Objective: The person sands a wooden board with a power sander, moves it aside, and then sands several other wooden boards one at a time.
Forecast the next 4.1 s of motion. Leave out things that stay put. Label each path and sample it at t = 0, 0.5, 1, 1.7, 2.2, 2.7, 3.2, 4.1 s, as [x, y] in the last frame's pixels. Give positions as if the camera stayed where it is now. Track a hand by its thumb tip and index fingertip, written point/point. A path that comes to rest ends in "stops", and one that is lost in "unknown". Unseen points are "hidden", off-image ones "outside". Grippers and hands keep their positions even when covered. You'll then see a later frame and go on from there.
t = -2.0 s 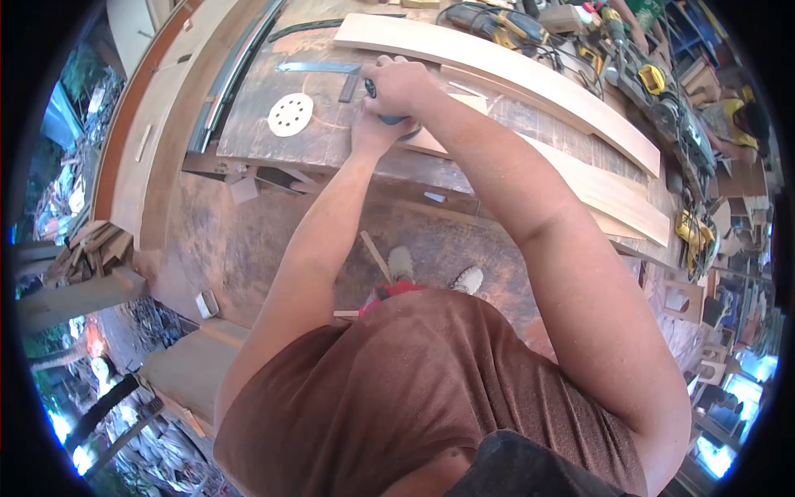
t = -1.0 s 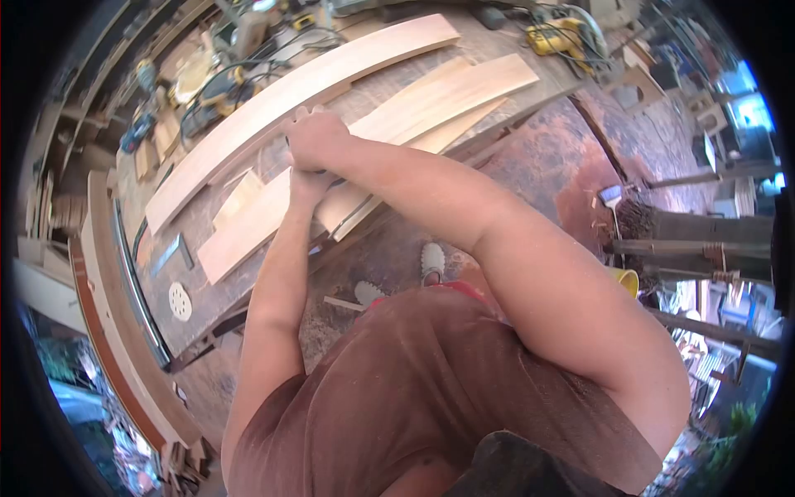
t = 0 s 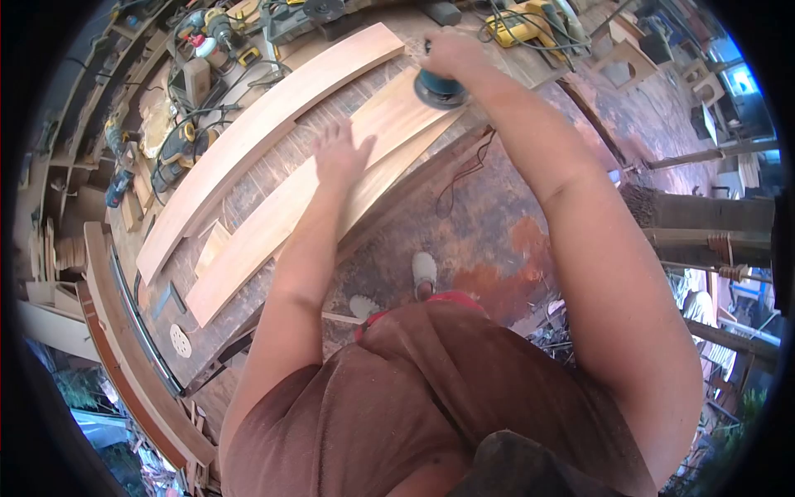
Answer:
teal and black orbital sander: [440, 82] [482, 58] [482, 58] [471, 62] [445, 72] [419, 88] [381, 118] [265, 220]
left hand: [371, 133]/[346, 116] [278, 200]/[262, 192] [278, 200]/[264, 191] [280, 201]/[263, 194] [281, 201]/[263, 194] [281, 201]/[263, 192] [277, 218]/[255, 198] [220, 318]/[197, 307]
right hand: [422, 55]/[423, 39] [472, 28]/[475, 11] [472, 28]/[478, 13] [460, 34]/[462, 16] [433, 44]/[433, 24] [404, 61]/[407, 40] [363, 93]/[364, 69] [244, 207]/[238, 186]

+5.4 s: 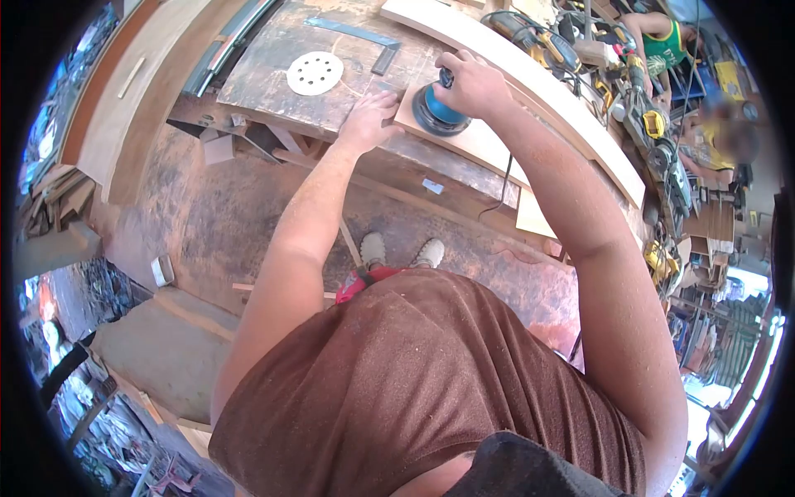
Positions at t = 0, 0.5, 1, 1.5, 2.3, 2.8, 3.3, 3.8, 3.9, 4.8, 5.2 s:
teal and black orbital sander: [441, 104] [426, 100] [420, 104] [419, 99] [445, 92] [430, 80] [428, 97] [470, 116] [480, 120] [570, 181] [589, 200]
left hand: [402, 130]/[397, 99] [399, 126]/[395, 112] [399, 120]/[391, 103] [397, 119]/[390, 105] [402, 122]/[383, 119] [401, 120]/[385, 116] [402, 119]/[389, 112] [403, 95]/[398, 82] [405, 94]/[399, 86] [543, 234]/[548, 212] [552, 275]/[549, 262]
right hand: [438, 82]/[441, 61] [420, 75]/[423, 54] [414, 81]/[417, 59] [412, 74]/[415, 52] [439, 64]/[447, 45] [422, 50]/[429, 31] [419, 70]/[424, 48] [467, 90]/[473, 65] [478, 97]/[485, 72] [584, 158]/[592, 147] [606, 179]/[608, 165]

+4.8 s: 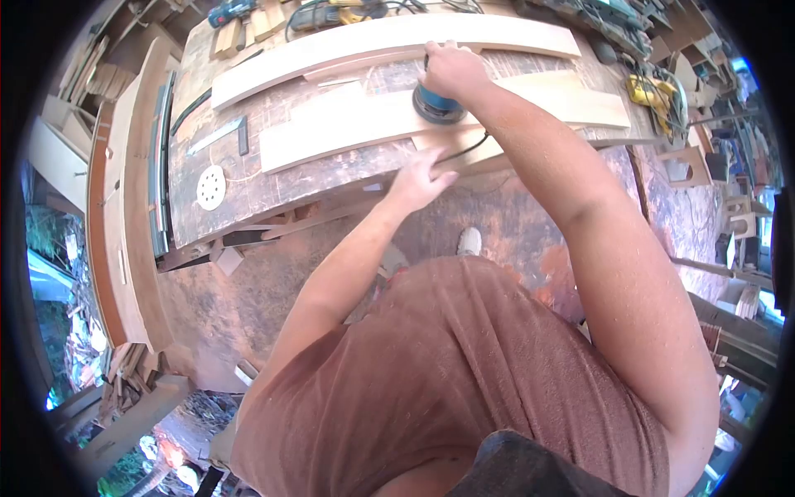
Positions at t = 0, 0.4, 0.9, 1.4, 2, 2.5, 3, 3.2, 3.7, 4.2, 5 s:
teal and black orbital sander: [439, 98] [480, 96] [494, 96] [416, 107] [375, 100] [443, 84] [504, 79] [527, 80] [566, 87] [588, 97] [627, 106]
left hand: [450, 170]/[442, 144] [488, 204]/[484, 189] [447, 132]/[420, 84] [434, 124]/[404, 87] [400, 111]/[370, 89] [468, 99]/[441, 73] [523, 97]/[504, 73] [544, 99]/[527, 74] [579, 106]/[564, 79] [590, 109]/[574, 84] [456, 93]/[440, 76]
right hand: [426, 67]/[432, 47] [474, 62]/[470, 47] [484, 68]/[481, 45] [400, 83]/[397, 62] [390, 55]/[391, 46] [583, 147]/[591, 137] [576, 212]/[583, 206] [583, 208]/[589, 201] [619, 115]/[623, 99] [594, 73]/[591, 64] [631, 78]/[633, 69]

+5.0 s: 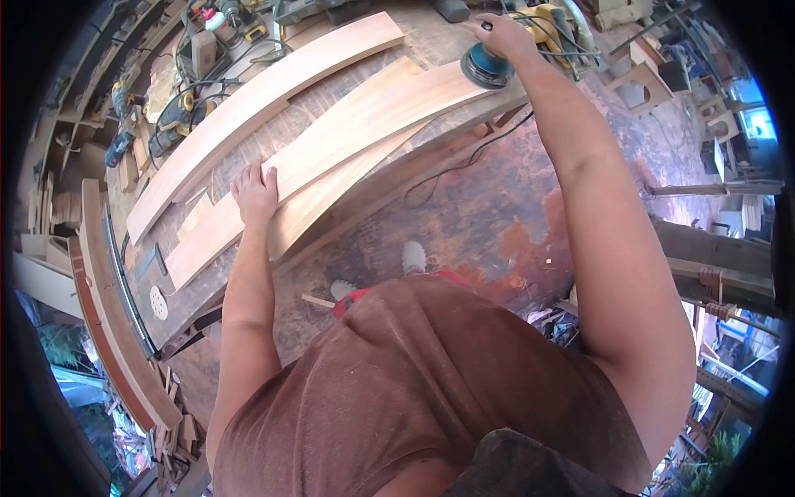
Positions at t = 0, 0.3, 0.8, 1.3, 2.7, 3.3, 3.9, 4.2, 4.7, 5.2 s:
teal and black orbital sander: [488, 63] [485, 64] [488, 60] [440, 76] [198, 241] [192, 239] [167, 272] [160, 277] [193, 235] [312, 148]
left hand: [272, 166]/[257, 155] [272, 166]/[257, 154] [273, 166]/[257, 156] [273, 166]/[256, 156] [176, 272]/[167, 262] [176, 274]/[166, 265] [184, 292]/[168, 286] [183, 294]/[165, 288] [186, 287]/[166, 281] [249, 238]/[227, 208]
right hand: [476, 25]/[479, 12] [472, 27]/[477, 14] [475, 25]/[478, 12] [424, 46]/[425, 28] [180, 237]/[172, 217] [173, 236]/[167, 215] [149, 273]/[142, 256] [141, 280]/[134, 264] [172, 232]/[167, 210] [296, 128]/[296, 98]

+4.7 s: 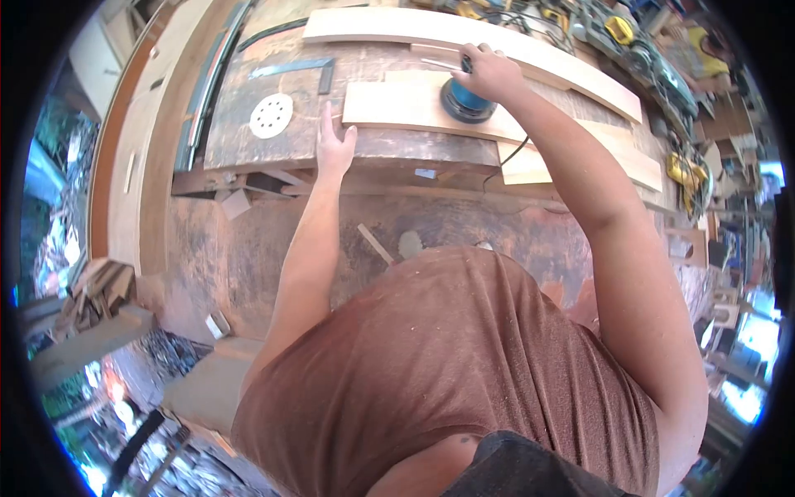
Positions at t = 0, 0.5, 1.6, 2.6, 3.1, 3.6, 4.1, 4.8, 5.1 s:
teal and black orbital sander: [468, 94] [597, 142] [677, 262] [661, 245] [664, 218] [659, 167] [651, 154] [639, 150] [656, 156]
long pale curved wooden board: [512, 124] [512, 124] [528, 107] [492, 118] [487, 125] [505, 130] stops
left hand: [358, 124]/[332, 98] [498, 146]/[501, 107] [583, 124]/[582, 99] [498, 108]/[480, 76] [480, 111]/[462, 86] [525, 147]/[531, 102] [529, 145]/[532, 99] [580, 158]/[586, 113] [580, 156]/[586, 112]
right hand: [454, 69]/[461, 49] [603, 124]/[614, 110] [685, 264]/[698, 261] [672, 245]/[683, 235] [676, 215]/[686, 204] [669, 153]/[676, 144] [658, 139]/[661, 126] [644, 132]/[644, 120] [666, 139]/[669, 129]

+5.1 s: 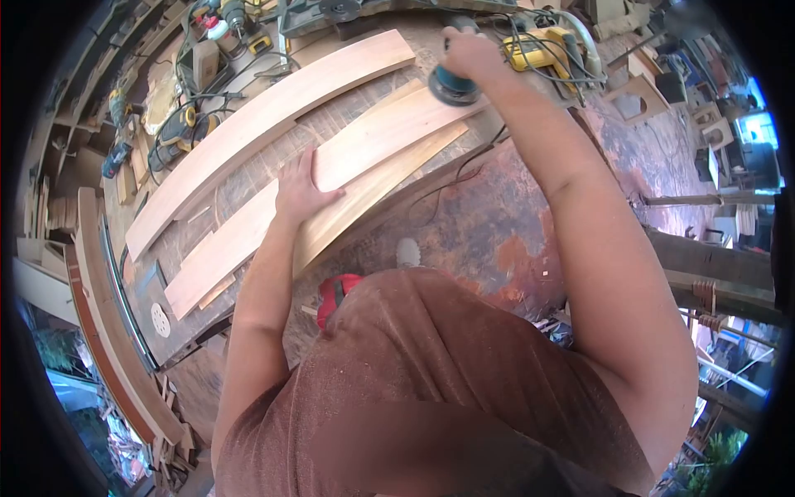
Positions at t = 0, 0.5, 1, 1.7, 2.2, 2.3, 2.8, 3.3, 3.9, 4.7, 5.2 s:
teal and black orbital sander: [455, 80] [460, 75] [436, 84] [353, 127] [373, 116] [386, 108] [449, 77] [465, 68] [363, 119] [318, 143] [358, 118]
left hand: [338, 190]/[309, 140] [338, 188]/[310, 137] [336, 189]/[310, 138] [335, 191]/[305, 137] [333, 190]/[301, 136] [334, 191]/[303, 136] [334, 190]/[309, 134] [334, 190]/[309, 137] [333, 189]/[305, 138] [281, 185]/[273, 177] [281, 187]/[272, 178]
right hand: [448, 48]/[447, 28] [453, 49]/[454, 27] [426, 57]/[426, 38] [335, 104]/[337, 81] [360, 86]/[360, 65] [374, 78]/[374, 58] [437, 50]/[443, 28] [456, 43]/[458, 23] [346, 99]/[343, 80] [302, 116]/[297, 99] [343, 89]/[342, 71]

